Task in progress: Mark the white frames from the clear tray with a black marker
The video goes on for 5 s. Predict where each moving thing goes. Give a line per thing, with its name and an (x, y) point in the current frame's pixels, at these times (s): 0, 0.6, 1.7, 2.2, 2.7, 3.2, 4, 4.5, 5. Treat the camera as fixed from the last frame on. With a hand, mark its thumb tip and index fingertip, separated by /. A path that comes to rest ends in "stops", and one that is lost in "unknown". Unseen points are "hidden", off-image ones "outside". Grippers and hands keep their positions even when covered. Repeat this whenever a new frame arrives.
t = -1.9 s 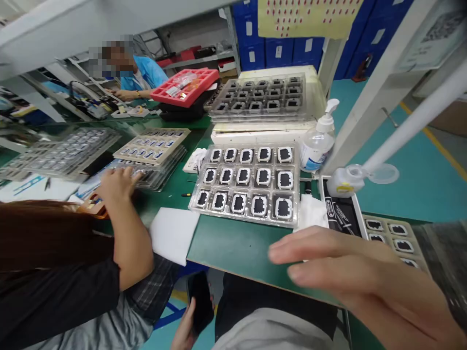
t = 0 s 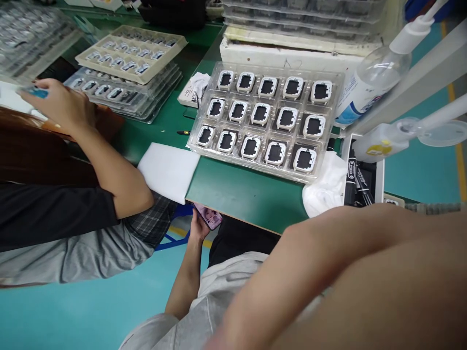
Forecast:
black marker: (351, 181) (351, 181) (351, 181) (351, 181) (351, 181) (352, 185) (353, 192) (382, 187) (390, 206)
white square plastic frame: (238, 111) (238, 111) (238, 111) (238, 111) (238, 111) (238, 111) (240, 118) (187, 124) (159, 117)

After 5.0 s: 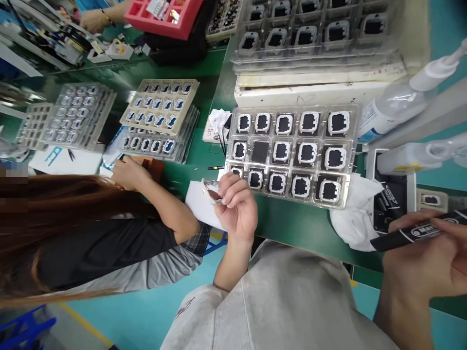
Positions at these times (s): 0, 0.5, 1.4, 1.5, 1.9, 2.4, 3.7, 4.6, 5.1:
black marker: (419, 232) (367, 269) (334, 243) (334, 243) (335, 244) (331, 248) stops
white square plastic frame: (212, 192) (284, 212) (294, 215) stops
left hand: (209, 184)/(230, 192) (295, 218)/(279, 205) (299, 222)/(297, 210) (299, 221)/(297, 210) (300, 222)/(295, 209) (298, 223)/(294, 209) (296, 222)/(296, 210) (296, 221)/(298, 214) (298, 222)/(298, 215)
right hand: (438, 224)/(442, 234) (342, 250)/(345, 234) (306, 221)/(310, 224) (305, 221)/(309, 224) (304, 222)/(310, 224) (302, 227)/(308, 225) (302, 224)/(303, 224) stops

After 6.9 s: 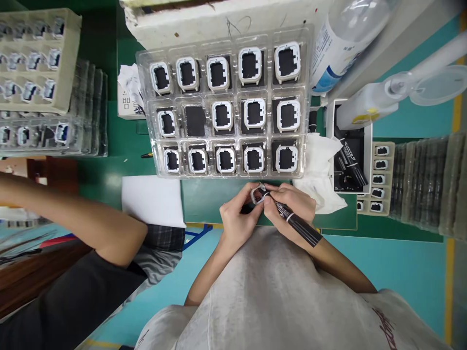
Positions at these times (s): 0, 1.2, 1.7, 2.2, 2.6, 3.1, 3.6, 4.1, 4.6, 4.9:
black marker: (294, 221) (295, 219) (299, 219) (306, 225) (301, 226) (297, 229) (296, 227) (299, 228) (303, 227) (302, 225)
left hand: (263, 198)/(261, 192) (264, 198)/(263, 193) (267, 200)/(260, 186) (272, 209)/(258, 186) (270, 209)/(256, 188) (264, 204)/(257, 188) (262, 202)/(258, 189) (265, 203)/(258, 187) (271, 210)/(255, 186) (270, 210)/(252, 185)
right hand: (266, 197)/(266, 203) (267, 197)/(266, 204) (269, 198)/(270, 203) (272, 207)/(277, 205) (270, 211)/(271, 208) (263, 208)/(262, 208) (264, 204)/(261, 206) (266, 206)/(266, 208) (273, 213)/(278, 205) (272, 213)/(278, 204)

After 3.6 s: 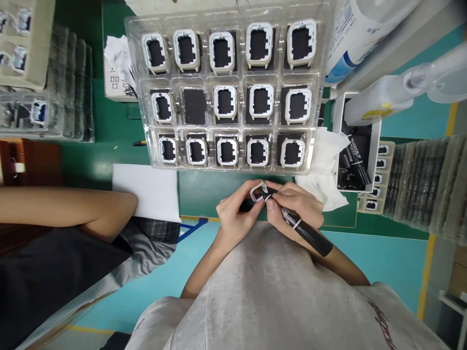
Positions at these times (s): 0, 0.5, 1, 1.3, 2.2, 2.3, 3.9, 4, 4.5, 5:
black marker: (301, 226) (303, 226) (309, 226) (308, 224) (332, 212) (334, 214) (337, 216) (337, 217) (335, 214) (329, 222)
white square plastic frame: (258, 192) (259, 192) (256, 194) (253, 194) (250, 196) (240, 187) (196, 98) (196, 99) (194, 102) (193, 106)
white square plastic frame: (225, 101) (225, 101) (225, 101) (225, 101) (225, 101) (225, 101) (225, 101) (225, 101) (228, 100) (257, 190)
left hand: (263, 198)/(260, 184) (266, 199)/(260, 182) (273, 206)/(258, 181) (272, 206)/(255, 179) (267, 209)/(247, 177) (258, 199)/(236, 167) (226, 113)/(226, 86) (227, 114)/(227, 88) (235, 116)/(239, 94) (270, 206)/(260, 170)
right hand: (266, 200)/(265, 203) (269, 202)/(270, 205) (277, 210)/(285, 202) (276, 210)/(284, 201) (311, 215)/(318, 200) (310, 216)/(321, 202) (310, 210)/(314, 202) (309, 209)/(312, 202) (308, 210)/(310, 199) unknown

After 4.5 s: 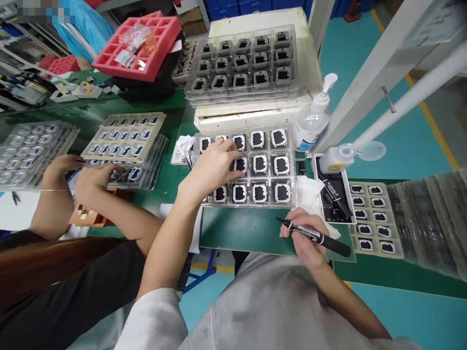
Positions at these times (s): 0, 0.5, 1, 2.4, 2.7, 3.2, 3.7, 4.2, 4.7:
black marker: (314, 235) (307, 240) (300, 245) (295, 245) stops
white square plastic frame: (239, 164) (253, 214) (258, 221) (265, 222) stops
left hand: (243, 172)/(245, 160) (264, 228)/(256, 203) (269, 230)/(262, 210) (267, 228)/(264, 216) stops

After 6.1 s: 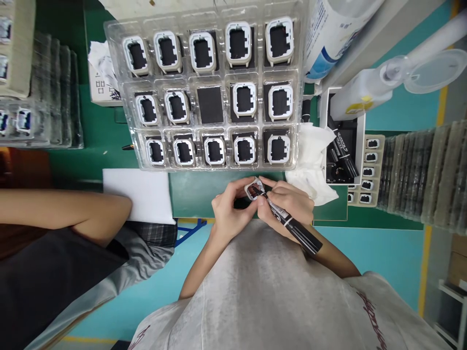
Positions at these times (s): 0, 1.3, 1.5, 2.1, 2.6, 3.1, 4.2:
black marker: (293, 225) (294, 222) (298, 223) (295, 221) (295, 222) (297, 222) (303, 227)

